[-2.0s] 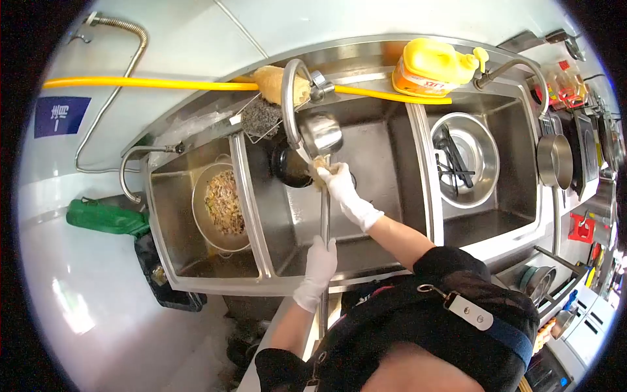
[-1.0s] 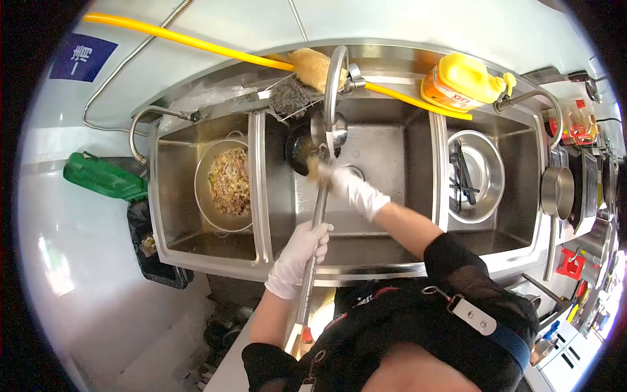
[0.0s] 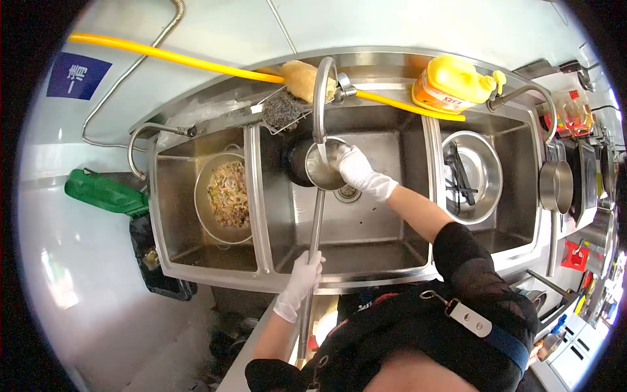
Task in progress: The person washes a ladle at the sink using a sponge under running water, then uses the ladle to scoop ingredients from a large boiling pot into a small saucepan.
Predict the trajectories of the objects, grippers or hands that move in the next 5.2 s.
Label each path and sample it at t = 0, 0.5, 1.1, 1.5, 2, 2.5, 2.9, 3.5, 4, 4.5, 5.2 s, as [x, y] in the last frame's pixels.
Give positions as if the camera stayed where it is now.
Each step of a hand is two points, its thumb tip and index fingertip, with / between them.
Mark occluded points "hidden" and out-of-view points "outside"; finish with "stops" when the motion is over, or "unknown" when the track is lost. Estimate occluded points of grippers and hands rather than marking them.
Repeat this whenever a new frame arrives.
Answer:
long-handled steel ladle: [319, 206] [329, 206] [340, 215] [335, 216] [330, 218] [330, 219] [328, 222] [322, 216] [318, 214] [311, 198] [318, 217]
tan dish sponge: [337, 157] [323, 165] [333, 175] [332, 176] [324, 181] [336, 189] [328, 188] [345, 164] [334, 148] [346, 148] [293, 127]
left hand: [319, 253]/[321, 261] [333, 252]/[334, 263] [336, 262]/[336, 272] [333, 259]/[334, 270] [336, 264]/[335, 272] [327, 263]/[326, 273] [323, 264]/[324, 274] [326, 265]/[326, 274] [317, 265]/[309, 266] [294, 255]/[286, 254] [314, 264]/[318, 273]
right hand: [337, 168]/[335, 162] [319, 170]/[312, 172] [336, 184]/[335, 180] [336, 187]/[334, 188] [321, 191]/[319, 189] [332, 194]/[330, 192] [332, 194]/[330, 191] [344, 167]/[347, 164] [335, 157]/[329, 146] [366, 151]/[349, 134] [361, 104]/[363, 97]

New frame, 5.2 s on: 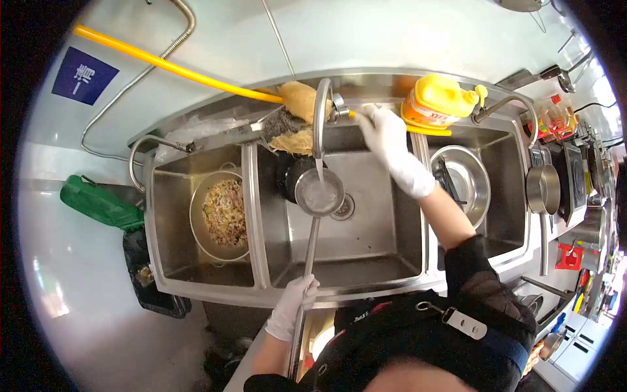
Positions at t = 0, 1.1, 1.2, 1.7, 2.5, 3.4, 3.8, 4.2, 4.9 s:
long-handled steel ladle: [315, 230] [301, 244] [299, 240] [325, 241] [345, 239] [508, 285] [538, 278] [584, 248] [605, 251]
tan dish sponge: [293, 143] [342, 203] [370, 192] [386, 192] [386, 192] hidden hidden hidden hidden
small steel saucepan: [543, 190] [543, 190] [543, 190] [543, 190] [543, 190] [543, 190] [543, 190] [549, 183] [576, 245]
chrome faucet handle: [340, 107] [340, 107] [340, 107] [338, 105] [357, 109] hidden hidden hidden hidden
left hand: [311, 276]/[316, 285] [314, 291]/[311, 296] [313, 285]/[314, 293] [324, 289]/[326, 299] [361, 296]/[347, 296] [511, 290]/[509, 279] [546, 237]/[544, 244] [550, 243]/[548, 241] [571, 292]/[568, 288]
right hand: [355, 122]/[357, 116] [364, 200]/[364, 197] [384, 183]/[385, 176] [353, 117]/[353, 115] [378, 296]/[374, 289] [496, 303]/[495, 294] [533, 286]/[533, 277] [572, 274]/[572, 264] [590, 269]/[587, 263]

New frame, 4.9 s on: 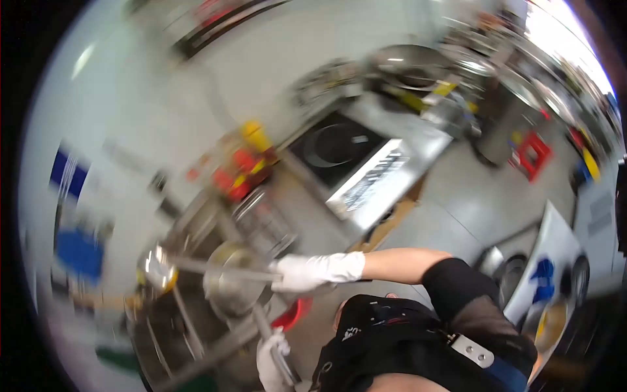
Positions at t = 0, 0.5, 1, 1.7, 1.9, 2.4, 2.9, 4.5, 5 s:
long-handled steel ladle: [201, 267] [472, 121] [543, 112] [566, 112] [573, 104] [579, 96] [569, 84] [552, 67] [573, 90]
small steel saucepan: [236, 280] [376, 105] [508, 94] [549, 97] [556, 91] [560, 83] [552, 75] [560, 71] [576, 98]
left hand: [277, 336]/[280, 330] [415, 171]/[414, 168] [516, 117]/[513, 119] [555, 105]/[554, 108] [562, 97]/[562, 100] [574, 93]/[572, 94] [571, 88]/[569, 89] [568, 80]/[566, 81] [584, 102]/[583, 103]
right hand: [275, 287]/[280, 278] [503, 193]/[505, 201] [554, 144]/[554, 147] [583, 124]/[573, 116] [589, 128]/[582, 124] [603, 140]/[602, 142] [587, 77]/[586, 76] [540, 66]/[537, 64] [575, 81]/[568, 79]

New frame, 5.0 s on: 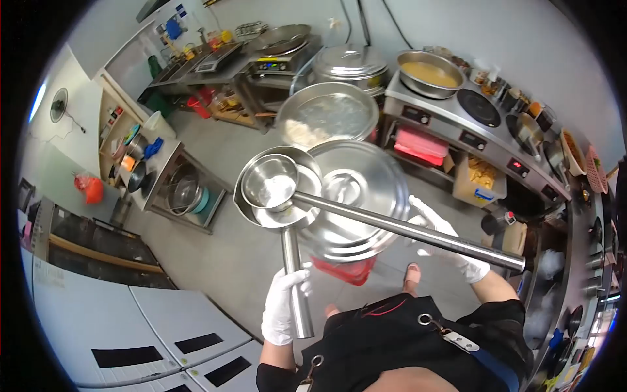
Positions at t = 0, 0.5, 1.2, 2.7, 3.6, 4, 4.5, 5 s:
long-handled steel ladle: [343, 210] [214, 199] [259, 95] [276, 110] [245, 82] [250, 80] [288, 105] [285, 111]
small steel saucepan: [278, 188] [207, 183] [226, 113] [244, 97] [248, 83] [248, 82] [254, 85] [254, 86]
left hand: [305, 273]/[308, 265] [217, 238]/[224, 236] [206, 150]/[213, 151] [220, 124]/[226, 128] [226, 113]/[231, 116] stops
right hand: [415, 242]/[407, 200] [234, 237]/[262, 243] [256, 122]/[260, 117] [263, 130]/[268, 124] [227, 102]/[234, 110] [237, 103]/[242, 105] [273, 120]/[279, 132] [272, 124]/[277, 135]

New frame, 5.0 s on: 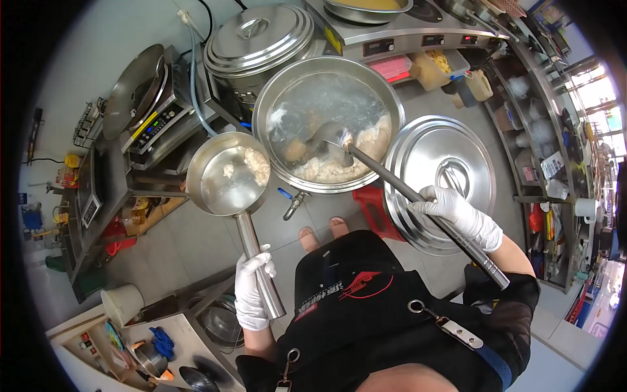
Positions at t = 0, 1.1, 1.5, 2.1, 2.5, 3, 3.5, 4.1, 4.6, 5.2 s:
long-handled steel ladle: [377, 168] [358, 177] [357, 167] [298, 181] [313, 168] [415, 125] [413, 110] [403, 102] [395, 112] [354, 127]
small steel saucepan: [229, 174] [225, 178] [222, 177] [221, 175] [229, 167] [238, 157] [238, 156] [225, 168] [227, 163] [225, 169]
left hand: [265, 256]/[267, 247] [258, 258]/[261, 248] [256, 257]/[258, 248] [259, 256]/[261, 247] [262, 250]/[265, 240] [268, 247]/[270, 238] [275, 244]/[276, 236] [270, 249]/[271, 242] [271, 247]/[273, 239] [265, 251]/[268, 244]
right hand: [416, 206]/[419, 210] [401, 232]/[404, 223] [408, 201]/[399, 190] [362, 249]/[379, 247] [393, 241]/[398, 236] [448, 175]/[461, 181] [457, 154]/[457, 144] [446, 132]/[448, 126] [431, 141]/[431, 135] [384, 154]/[379, 144]

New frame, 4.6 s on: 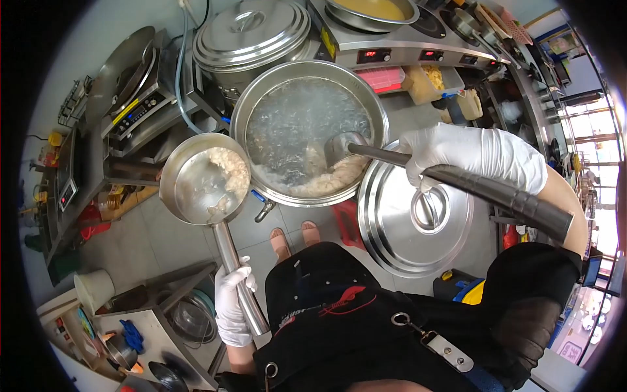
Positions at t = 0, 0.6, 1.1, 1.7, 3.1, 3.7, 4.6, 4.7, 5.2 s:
long-handled steel ladle: [384, 155] [339, 171] [324, 148] [254, 236] [389, 193] [380, 198] [354, 181] [347, 175] [261, 224]
small steel saucepan: [205, 179] [203, 184] [194, 192] [202, 187] [200, 182] [202, 180] [199, 187] [198, 187] [205, 187]
left hand: [245, 269]/[247, 260] [240, 272]/[242, 263] [232, 276]/[232, 265] [233, 271]/[236, 260] [227, 269]/[230, 259] [230, 267]/[234, 257] [228, 271]/[231, 261] [229, 270]/[231, 261] [232, 273]/[237, 262]
right hand: [416, 191]/[417, 184] [366, 205]/[362, 193] [395, 164]/[391, 156] [326, 309]/[337, 297] [416, 257]/[414, 247] [418, 253]/[413, 242] [412, 216]/[415, 205] [421, 219]/[427, 209] [339, 308]/[348, 298]

